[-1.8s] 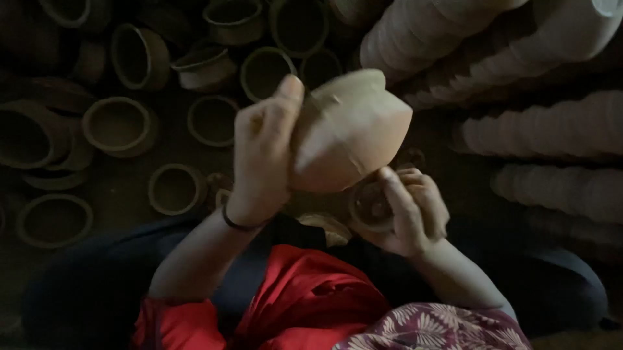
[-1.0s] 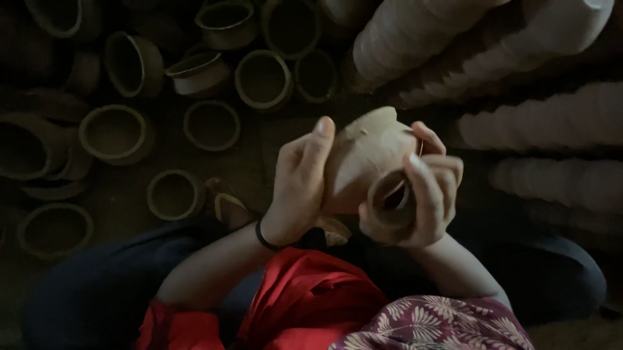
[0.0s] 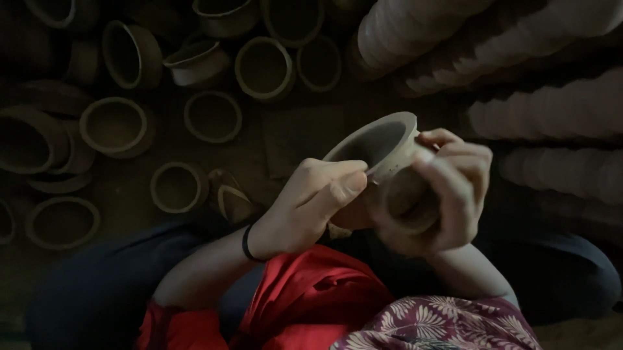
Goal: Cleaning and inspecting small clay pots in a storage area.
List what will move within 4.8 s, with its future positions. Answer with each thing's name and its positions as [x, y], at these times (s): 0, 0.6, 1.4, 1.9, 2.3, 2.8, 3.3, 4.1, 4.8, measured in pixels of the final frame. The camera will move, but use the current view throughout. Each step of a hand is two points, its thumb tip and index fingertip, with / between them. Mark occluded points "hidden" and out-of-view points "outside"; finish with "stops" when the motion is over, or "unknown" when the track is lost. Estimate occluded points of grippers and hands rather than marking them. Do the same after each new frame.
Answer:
small clay pot: [375, 165] [374, 162] [389, 158] [376, 164] [395, 179] [360, 139] [363, 142] [329, 121] [350, 130]
round ring-shaped scraper: [409, 200] [384, 196] [388, 191] [360, 211] [385, 209] [422, 205] [383, 210] [460, 151] [419, 177]
left hand: [355, 174]/[342, 206] [358, 166]/[367, 200] [348, 153]/[388, 169] [327, 133]/[383, 146] [382, 223]/[356, 211] [282, 111]/[323, 106] [313, 142]/[343, 130] [256, 112]/[297, 97] [346, 168]/[313, 118]
right hand: [374, 186]/[418, 155] [363, 202]/[375, 163] [362, 201]/[380, 157] [341, 216]/[334, 200] [427, 109]/[395, 101] [388, 210]/[446, 168] [362, 222]/[402, 179] [472, 180]/[460, 119] [393, 199]/[429, 140]

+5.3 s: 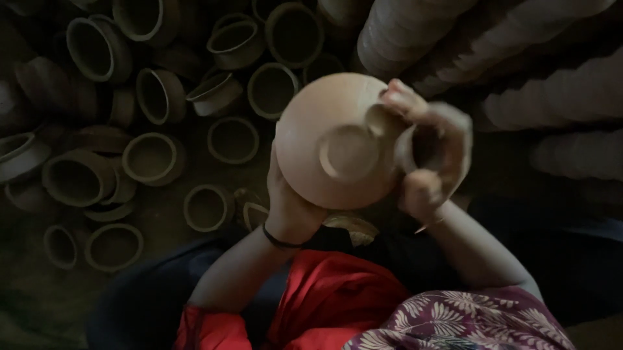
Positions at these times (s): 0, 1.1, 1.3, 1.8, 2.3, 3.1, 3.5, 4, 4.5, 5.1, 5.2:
small clay pot: [341, 141] [344, 138] [339, 145] [336, 146] [377, 166] [362, 184] [363, 175] [390, 190] [360, 176] [367, 181] [365, 178]
round ring-shaped scraper: [421, 150] [348, 197] [378, 172] [353, 183] hidden hidden hidden hidden hidden [396, 176] [398, 175]
left hand: [330, 170]/[309, 126] [318, 164]/[313, 136] [286, 163]/[309, 173] [265, 149]/[317, 129] [373, 204]/[371, 202] [324, 161]/[380, 174] [327, 175]/[383, 166] [386, 227]/[383, 223] [320, 142]/[364, 158] [360, 179]/[358, 197] [331, 158]/[367, 162]
right hand: [421, 188]/[420, 110] [317, 222]/[332, 167] [339, 187]/[371, 133] [314, 216]/[336, 188] [417, 92]/[380, 99] [354, 217]/[348, 187] [368, 179]/[367, 153] [385, 146]/[371, 142] [375, 139]/[360, 129] [384, 152]/[378, 131] [359, 193]/[349, 175]

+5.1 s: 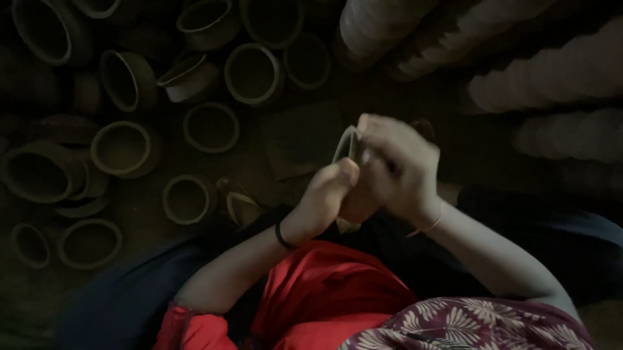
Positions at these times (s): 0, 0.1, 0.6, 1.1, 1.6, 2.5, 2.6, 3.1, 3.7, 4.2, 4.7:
small clay pot: [358, 173] [357, 170] [358, 182] [371, 187] [381, 187] [312, 144] [314, 141] [310, 141] [305, 136] [311, 141] [317, 143]
round ring-shaped scraper: [387, 167] [389, 166] [399, 159] [409, 153] hidden hidden hidden hidden hidden hidden hidden
left hand: [351, 172]/[349, 190] [321, 151]/[358, 155] [349, 198]/[350, 205] [365, 236]/[369, 215] [385, 248]/[386, 210] [324, 161]/[330, 151] [327, 166]/[328, 164] [320, 163]/[317, 167] [307, 162]/[306, 164] [340, 146]/[335, 140] [335, 159]/[337, 153]
right hand: [376, 143]/[369, 121] [351, 185]/[341, 166] [370, 160]/[360, 144] [389, 144]/[373, 134] [362, 131]/[354, 136] [330, 116]/[321, 110] [310, 110]/[304, 109] [291, 132]/[279, 120] [365, 122]/[352, 119] [338, 114]/[331, 114] [319, 102]/[313, 105]

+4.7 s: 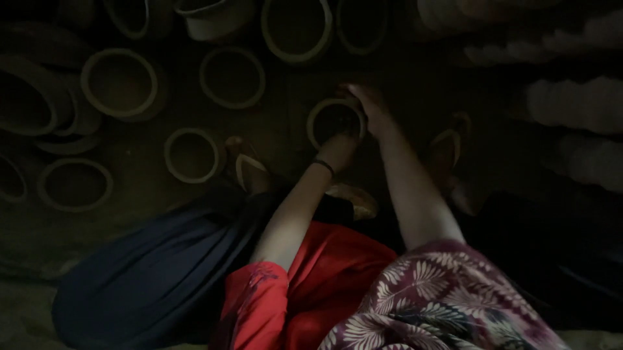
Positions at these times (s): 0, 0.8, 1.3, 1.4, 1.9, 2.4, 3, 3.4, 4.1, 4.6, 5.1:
small clay pot: [336, 125] [325, 130] [336, 129] [332, 126] [331, 128] [336, 144] [327, 141] [326, 135] [330, 124] [346, 126] [339, 132]
left hand: [349, 145]/[352, 139] [355, 144]/[352, 125] [353, 148]/[348, 138] [352, 150]/[349, 141] [355, 143]/[358, 126] [323, 133]/[311, 111] [307, 144]/[300, 138] [313, 138]/[298, 135] [330, 147]/[321, 136] [334, 136]/[321, 124] [302, 113]/[326, 105]
right hand: [351, 83]/[342, 84] [351, 107]/[340, 92] [296, 154]/[299, 144] [301, 157]/[305, 146] [357, 119]/[354, 100] [330, 123]/[332, 110] [341, 141]/[347, 125] [331, 108]/[345, 103] [337, 149]/[350, 130] [338, 189]/[345, 161] [325, 177]/[334, 168]

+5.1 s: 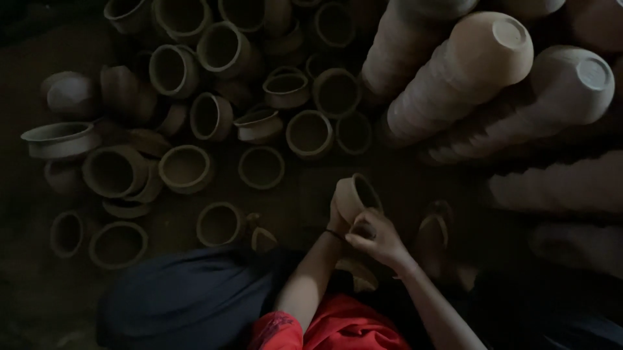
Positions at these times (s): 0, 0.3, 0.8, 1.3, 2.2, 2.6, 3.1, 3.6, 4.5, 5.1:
small clay pot: [357, 200] [348, 202] [474, 188] [540, 238] outside outside hidden hidden hidden hidden
round ring-shaped scraper: [363, 231] [417, 233] [513, 235] [548, 270] outside outside hidden hidden hidden hidden
small clay pot: [286, 90] [286, 90] [286, 90] [286, 90] [286, 90] [286, 90] [286, 90] [286, 90] [289, 79] [295, 59]
left hand: [326, 185]/[346, 179] [347, 183]/[354, 177] [328, 189]/[325, 190] [319, 197]/[317, 196] [323, 199]/[321, 198] [325, 202]/[322, 202] [328, 195]/[324, 195] [312, 128]/[299, 113] [299, 106]/[299, 89] [291, 61]/[291, 65]
right hand: [347, 235]/[354, 229] [346, 217]/[347, 215] [542, 233]/[504, 207] [594, 292]/[559, 260] outside outside [533, 197]/[523, 184] [344, 235]/[351, 212] [338, 236]/[347, 208] [340, 231]/[350, 203]

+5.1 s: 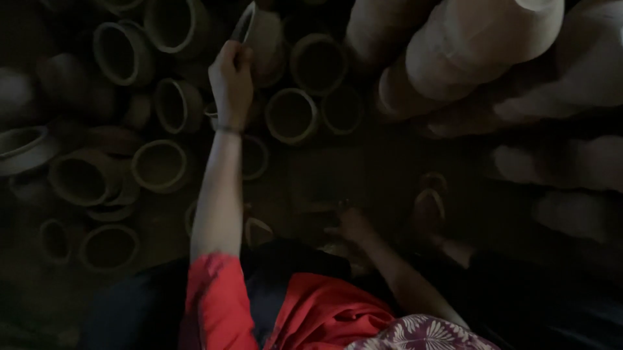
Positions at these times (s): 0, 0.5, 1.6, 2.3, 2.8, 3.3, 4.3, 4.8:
round ring-shaped scraper: hidden hidden [408, 170] [415, 222] [415, 225] [412, 217] [404, 216] [410, 230]
small clay pot: [258, 41] [379, 160] [390, 209] [437, 208] [430, 205] [427, 201] [414, 193] [408, 189]
left hand: [246, 55]/[248, 59] [332, 145]/[335, 162] [367, 188]/[347, 197] [389, 190]/[394, 219] [388, 189]/[391, 218] [383, 184]/[387, 209] [374, 165]/[371, 189] [371, 167]/[377, 172]
right hand: [327, 231]/[336, 199] [386, 144]/[375, 145] [396, 167]/[393, 158] [372, 213]/[437, 193] [375, 218]/[428, 198] [388, 207]/[422, 186] [384, 214]/[415, 192] [388, 222]/[418, 201]

